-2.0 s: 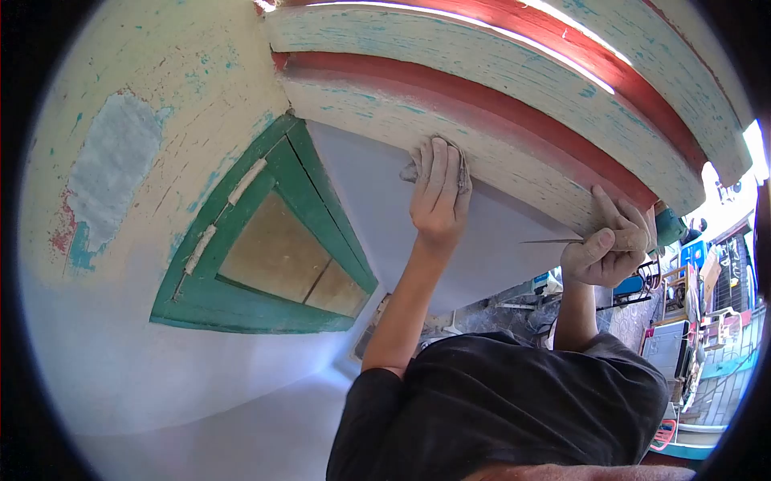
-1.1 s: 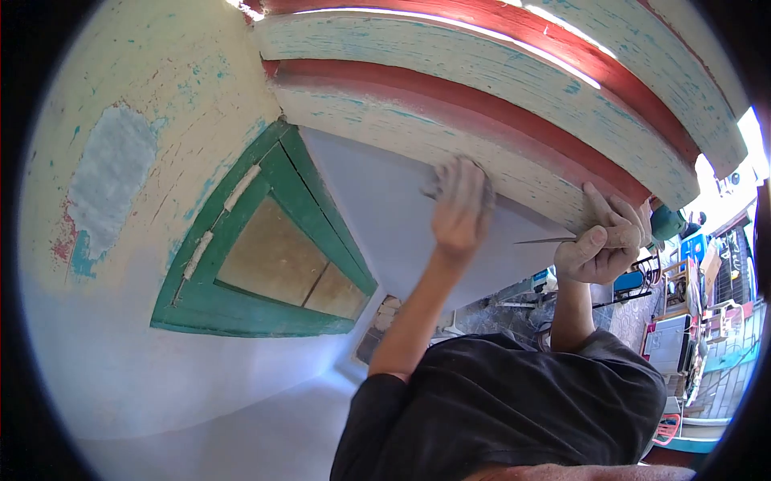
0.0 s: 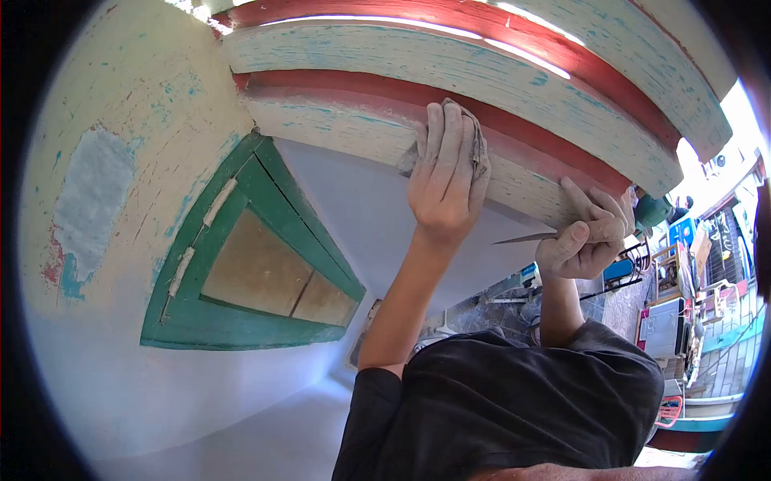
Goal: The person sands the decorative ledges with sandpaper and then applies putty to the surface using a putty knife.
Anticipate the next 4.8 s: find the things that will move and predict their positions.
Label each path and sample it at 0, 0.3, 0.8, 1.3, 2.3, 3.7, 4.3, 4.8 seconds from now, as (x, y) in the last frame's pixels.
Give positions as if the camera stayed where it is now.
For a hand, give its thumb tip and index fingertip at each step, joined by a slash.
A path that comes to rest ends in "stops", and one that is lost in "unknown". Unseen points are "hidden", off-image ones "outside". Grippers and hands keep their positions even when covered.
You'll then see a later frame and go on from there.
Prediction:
folded dark sandpaper: (455, 139) (481, 201) (470, 181) (468, 152) (267, 123) (289, 128) (329, 149) (344, 156)
wooden-handled putty knife: (551, 236) (551, 236) (554, 239) (555, 239) (541, 242) (508, 242) stops
left hand: (478, 147)/(467, 120) (500, 207)/(500, 188) (494, 184)/(496, 160) (502, 179)/(502, 153) (293, 120)/(273, 109) (312, 136)/(298, 132) (352, 149)/(329, 138) (350, 153)/(330, 140)
right hand: (579, 233)/(577, 197) (578, 229)/(575, 196) (582, 229)/(588, 222) (592, 240)/(577, 194) (588, 237)/(584, 225) (587, 230)/(576, 209) (587, 225)/(578, 210) (585, 227)/(569, 196)

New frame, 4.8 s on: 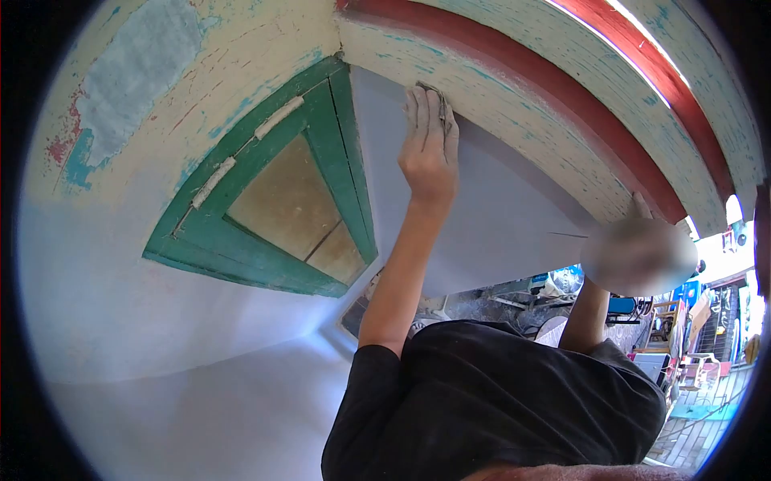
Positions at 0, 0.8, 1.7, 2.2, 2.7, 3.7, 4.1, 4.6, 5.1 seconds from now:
folded dark sandpaper: (436, 105) (420, 91) (453, 108) (486, 147) (458, 208) (470, 322) (472, 326) (475, 321) (477, 328)
wooden-handled putty knife: (576, 236) (579, 239) (571, 238) (579, 240) (609, 248) (491, 277) (492, 293) (470, 282) (462, 285)
left hand: (444, 104)/(425, 85) (445, 100)/(420, 79) (479, 115)/(460, 93) (492, 146)/(478, 123) (449, 192)/(456, 200) (469, 302)/(474, 300) (476, 313)/(470, 310) (469, 298)/(474, 302) (463, 297)/(469, 300)
right hand: (652, 240)/(641, 209) (653, 242)/(647, 215) (651, 241)/(643, 216) (651, 240)/(649, 223) (645, 233)/(651, 237) (482, 275)/(489, 279) (484, 297)/(482, 298) (475, 322)/(484, 311) (487, 330)/(490, 317)

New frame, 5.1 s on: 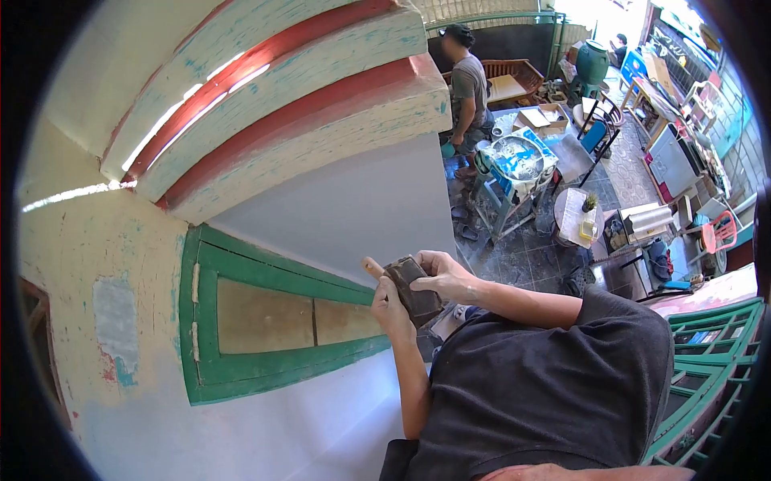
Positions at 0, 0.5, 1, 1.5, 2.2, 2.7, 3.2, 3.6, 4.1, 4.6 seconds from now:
folded dark sandpaper: (414, 289) (407, 278) (416, 264) (439, 249) (480, 124) (452, 91) (453, 99) (451, 100) (450, 97) (455, 96)
wooden-handled putty knife: (378, 272) (375, 297) (374, 292) (346, 222) (395, 126) (402, 133) stops
left hand: (385, 279)/(397, 276) (378, 290)/(380, 296) (373, 286)/(369, 302) (351, 214)/(348, 229) (425, 111)/(393, 99) (424, 115)/(394, 96) stops
right hand: (412, 285)/(409, 275) (405, 273)/(392, 265) (406, 253)/(396, 257) (424, 238)/(424, 244) (466, 139)/(476, 129) (448, 115)/(449, 98) (453, 115)/(448, 110) (455, 116)/(450, 114) (453, 114)/(451, 110) (457, 110)/(453, 110)

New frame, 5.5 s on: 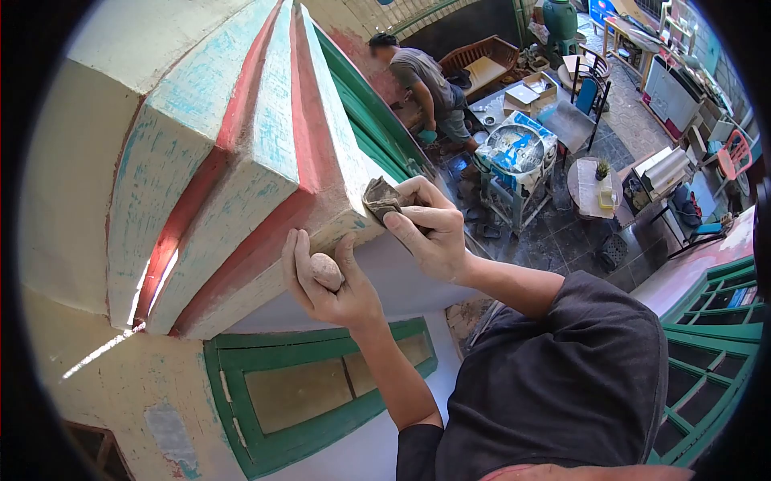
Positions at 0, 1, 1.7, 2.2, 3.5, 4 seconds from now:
folded dark sandpaper: (383, 201) (369, 184) (355, 171) (356, 176) (361, 236) (332, 214)
wooden-handled putty knife: hidden (327, 272) (327, 269) (328, 268) (241, 313) (244, 313)
right hand: (385, 223)/(380, 211) (365, 211)/(362, 198) (355, 199)/(353, 185) (358, 199)/(354, 190) (351, 237)/(340, 226) (327, 217)/(317, 205)

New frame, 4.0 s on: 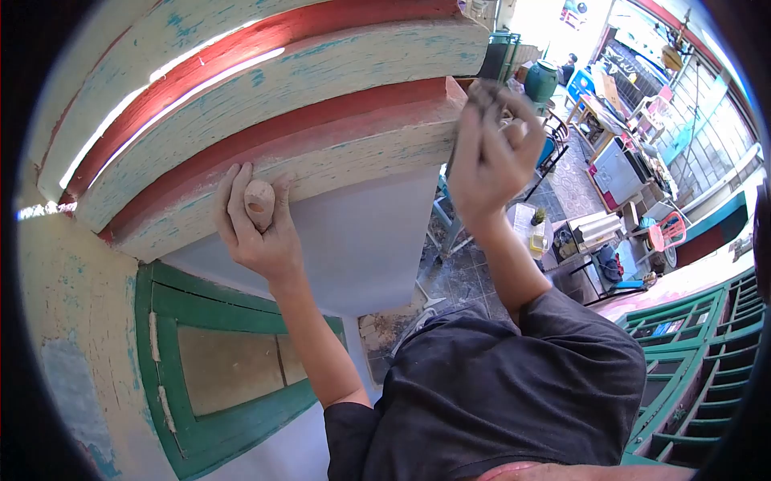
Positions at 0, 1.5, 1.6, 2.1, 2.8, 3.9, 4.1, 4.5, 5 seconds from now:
folded dark sandpaper: (481, 111) (414, 159) (424, 147) (434, 139) (446, 121) (388, 134) (287, 174) (489, 106) (482, 136)
left hand: (290, 176)/(247, 168) (284, 174)/(251, 167) (284, 175)/(249, 168) (285, 175)/(251, 169) (285, 176)/(250, 168) (251, 188)/(247, 168) stops
right hand: (465, 114)/(476, 97) (419, 147)/(429, 154) (412, 145)/(423, 147) (424, 125)/(433, 132) (431, 126)/(437, 110) (376, 149)/(378, 119) (301, 206)/(292, 186) (476, 108)/(487, 95) (461, 142)/(473, 131)

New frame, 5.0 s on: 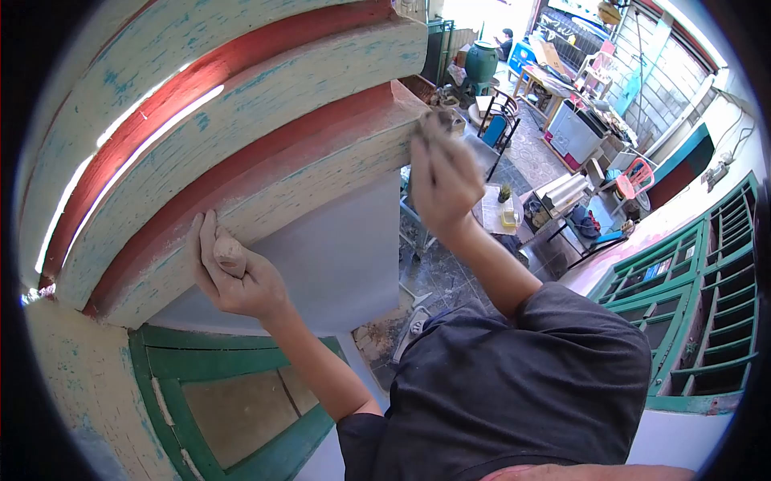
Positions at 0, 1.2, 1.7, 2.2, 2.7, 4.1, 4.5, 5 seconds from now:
folded dark sandpaper: (435, 132) (441, 117) (434, 132) (441, 141) (446, 140) (463, 97) (438, 128) (431, 110)
left hand: (215, 233)/(207, 212) (220, 231)/(211, 212) (216, 232)/(206, 212) (219, 232)/(206, 214) (220, 232)/(206, 216) (225, 229)/(202, 225) (228, 223)/(200, 221) (220, 234)/(222, 248)
right hand: (416, 143)/(425, 129) (420, 135)/(429, 122) (418, 151)/(426, 141) (435, 147)/(436, 144) (437, 151)/(441, 145) (465, 100)/(452, 90) (440, 130)/(429, 126) (435, 112)/(424, 112)

